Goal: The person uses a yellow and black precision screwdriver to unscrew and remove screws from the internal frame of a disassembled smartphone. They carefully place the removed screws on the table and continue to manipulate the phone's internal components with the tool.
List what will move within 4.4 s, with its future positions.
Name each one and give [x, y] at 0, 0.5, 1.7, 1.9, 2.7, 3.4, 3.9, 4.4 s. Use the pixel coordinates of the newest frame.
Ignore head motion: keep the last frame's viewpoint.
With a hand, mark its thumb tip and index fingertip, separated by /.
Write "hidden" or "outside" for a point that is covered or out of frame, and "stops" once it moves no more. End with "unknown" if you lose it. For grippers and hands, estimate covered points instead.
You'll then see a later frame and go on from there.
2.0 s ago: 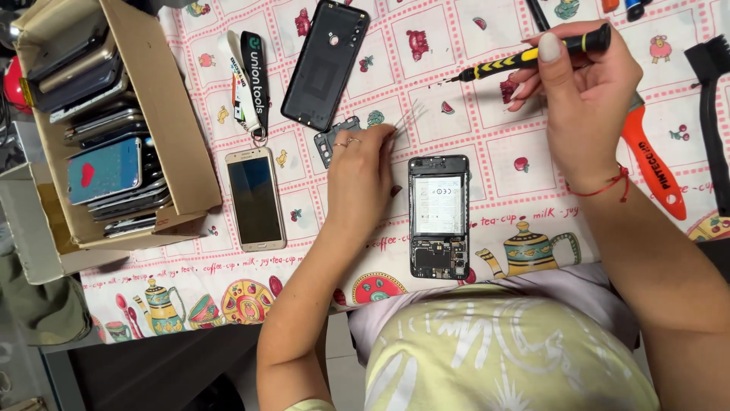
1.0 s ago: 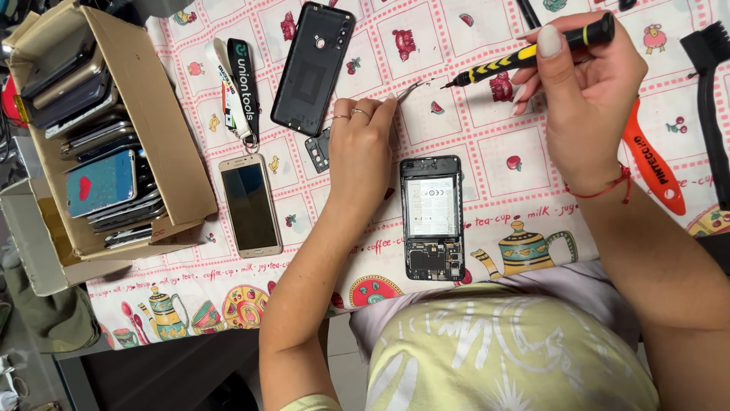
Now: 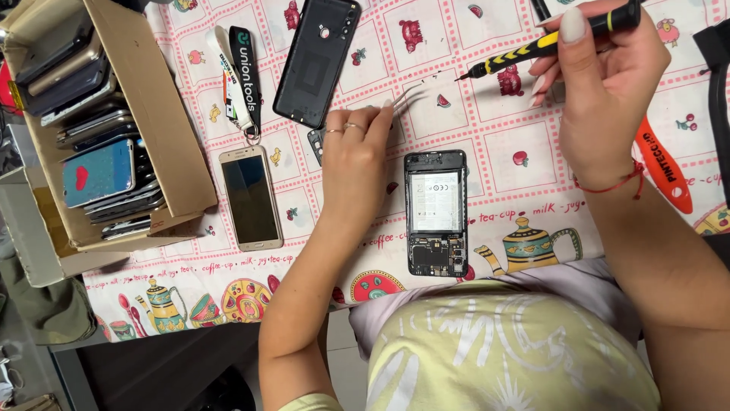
yellow and black precision screwdriver: [545, 46] [551, 46] [556, 42] [559, 41] [563, 38] [565, 41] [572, 80] [588, 107]
metal tweezers: [394, 108] [391, 116] [423, 85] [435, 97] [447, 103] [401, 128] [412, 127] [389, 99]
left hand: [363, 133]/[386, 101] [397, 118]/[393, 111] [432, 95]/[433, 93] [436, 109]/[438, 102] [413, 121]/[435, 112] [431, 142]/[419, 134] [444, 154]/[420, 131] [407, 111]/[383, 87]
right hand: [572, 15]/[570, 26] [577, 16]/[574, 22] [582, 11]/[584, 16] [585, 9]/[583, 17] [592, 5]/[586, 16] [596, 10]/[603, 27] [636, 53]/[598, 59] [646, 87]/[619, 91]

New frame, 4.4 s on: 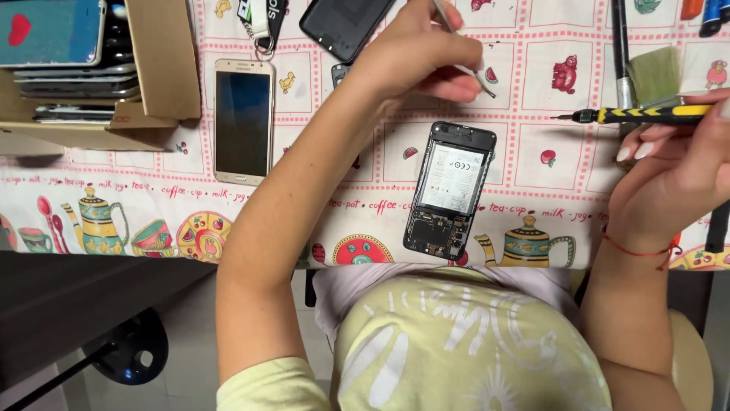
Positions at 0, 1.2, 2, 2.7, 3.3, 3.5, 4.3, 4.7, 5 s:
yellow and black precision screwdriver: [652, 115] [636, 108] [635, 114] [639, 114] [639, 114] [639, 114] [636, 115] [622, 120] [607, 124]
metal tweezers: [460, 43] [437, 73] [451, 83] [464, 94] stops
left hand: [479, 61]/[454, 28] [460, 89]/[435, 64] [473, 103]/[448, 76] [490, 118]/[467, 91] [490, 114]/[465, 88] [490, 115]/[465, 89] stops
right hand: [727, 108]/[687, 108] [691, 130]/[658, 141] [701, 105]/[667, 100] [704, 108]/[668, 103] [708, 104]/[668, 103] [706, 105]/[668, 102] [706, 105]/[667, 101] [673, 94]/[651, 104] [642, 99]/[638, 109]

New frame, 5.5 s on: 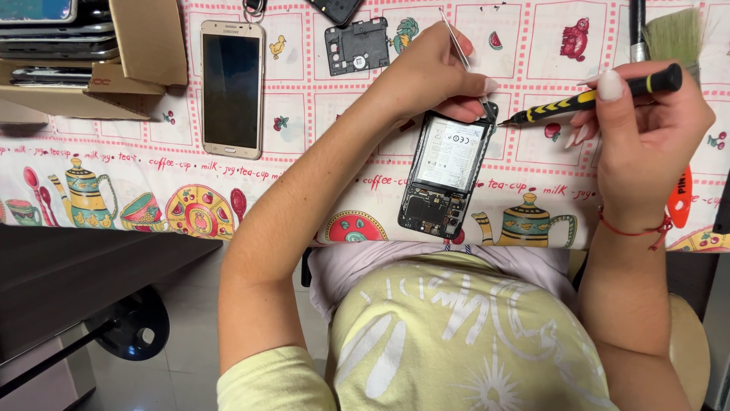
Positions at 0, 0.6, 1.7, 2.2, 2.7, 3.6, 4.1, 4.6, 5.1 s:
yellow and black precision screwdriver: [589, 100] [582, 101] [585, 103] [584, 102] [591, 99] [590, 76] [568, 78] stops
metal tweezers: [464, 59] [464, 55] [465, 61] [466, 62] [468, 61] [477, 48] [554, 175] [594, 119] [600, 112]
disassembled smartphone with exposed battery: [448, 168] [447, 168] [448, 169] [448, 169] [448, 170] [447, 168] [447, 168] [442, 171] [429, 164]
left hand: [494, 85]/[466, 60] [498, 83]/[465, 54] [499, 85]/[467, 59] [501, 84]/[467, 59] [502, 80]/[467, 56] [489, 79]/[497, 55] [500, 171]/[545, 163] [498, 186]/[505, 85] [469, 163]/[476, 77]
right hand: [606, 73]/[609, 85] [595, 74]/[596, 86] [599, 72]/[600, 87] [596, 75]/[600, 87] [613, 73]/[612, 84] [590, 82]/[602, 70] [527, 158]/[521, 141] [542, 107]/[541, 96] [549, 99]/[542, 109]

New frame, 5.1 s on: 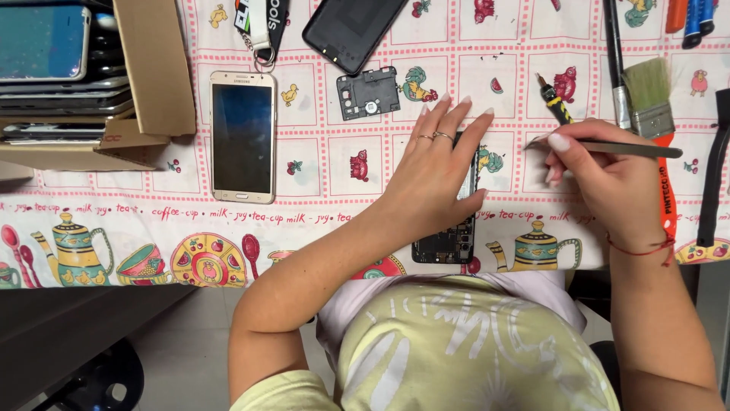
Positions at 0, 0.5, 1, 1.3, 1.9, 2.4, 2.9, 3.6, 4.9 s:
yellow and black precision screwdriver: [562, 115] [562, 115] [562, 115] [562, 115] [562, 115] [562, 115] [562, 115] [562, 115] [475, 43]
metal tweezers: [605, 147] [575, 140] [547, 161] [538, 167] [531, 170] [540, 166] [587, 142] [586, 171] [579, 174]
left hand: [484, 194]/[489, 118] [484, 194]/[482, 120] [482, 194]/[482, 121] [481, 192]/[480, 121] [482, 194]/[480, 120] [483, 194]/[480, 120] [481, 193]/[477, 120] [505, 159]/[496, 105] [487, 100]/[487, 78]
right hand: [557, 137]/[550, 145] [536, 143]/[537, 132] [543, 156]/[521, 152] [539, 159]/[518, 161] [533, 165]/[511, 163] [535, 161]/[518, 160] [548, 150]/[557, 149] [545, 165]/[553, 170] [541, 168]/[550, 173]

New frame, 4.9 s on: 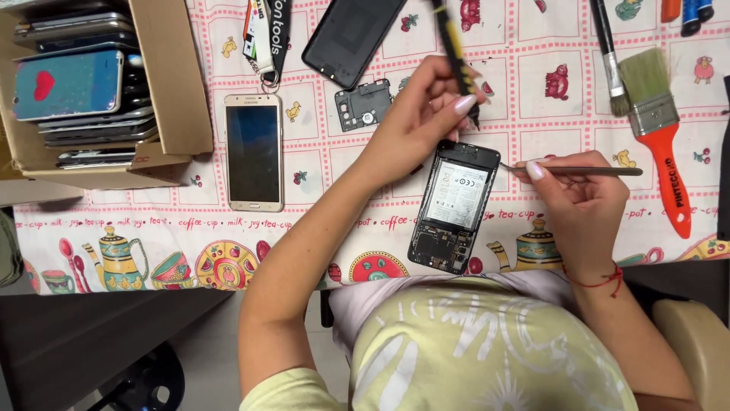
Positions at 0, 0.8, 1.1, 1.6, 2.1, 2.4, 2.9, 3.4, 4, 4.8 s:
yellow and black precision screwdriver: [454, 51] [458, 114] [467, 124] [469, 125] [469, 127] [469, 127] [472, 130] [475, 134] stops
metal tweezers: [573, 170] [558, 181] [557, 181] [555, 181] [555, 180] [555, 181] [556, 180] [557, 179] [549, 188] [548, 189]
left hand: [468, 104]/[468, 83] [470, 126]/[479, 113] [481, 137]/[488, 123] [479, 140]/[488, 128] [478, 140]/[485, 133] [478, 140]/[484, 136] [478, 143]/[491, 129] [479, 146]/[496, 129] [478, 146]/[493, 132] [479, 146]/[493, 137]
right hand: [534, 166]/[544, 171] [524, 176]/[531, 175] [523, 177]/[531, 176] [524, 176]/[531, 174] [524, 175]/[529, 173] [524, 175]/[528, 173] [523, 176]/[531, 174] [526, 175]/[530, 173] [523, 181]/[529, 179] [522, 183]/[526, 180]

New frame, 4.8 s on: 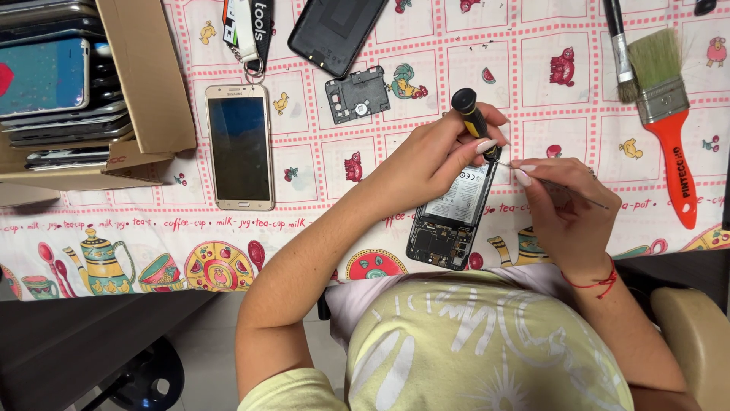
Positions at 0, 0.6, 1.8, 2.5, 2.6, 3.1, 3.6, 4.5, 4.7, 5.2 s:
yellow and black precision screwdriver: [477, 128] [479, 131] [492, 157] [526, 158] [540, 155] [547, 160] [544, 170] [555, 156] stops
metal tweezers: [554, 184] [554, 184] [565, 103] stops
left hand: [482, 140]/[496, 130] [484, 144]/[505, 122] [492, 174]/[519, 153] [486, 170]/[499, 134] [479, 168]/[489, 128] [463, 154]/[463, 110] [449, 120]/[437, 114] [452, 123]/[428, 123] stops
right hand: [526, 177]/[530, 174] [528, 177]/[531, 174] [581, 162]/[591, 127] [533, 160]/[515, 146] [567, 160]/[544, 154] [596, 158]/[564, 137] [549, 194]/[551, 154] [559, 166]/[598, 146] [571, 165]/[580, 131] [595, 153]/[564, 127]

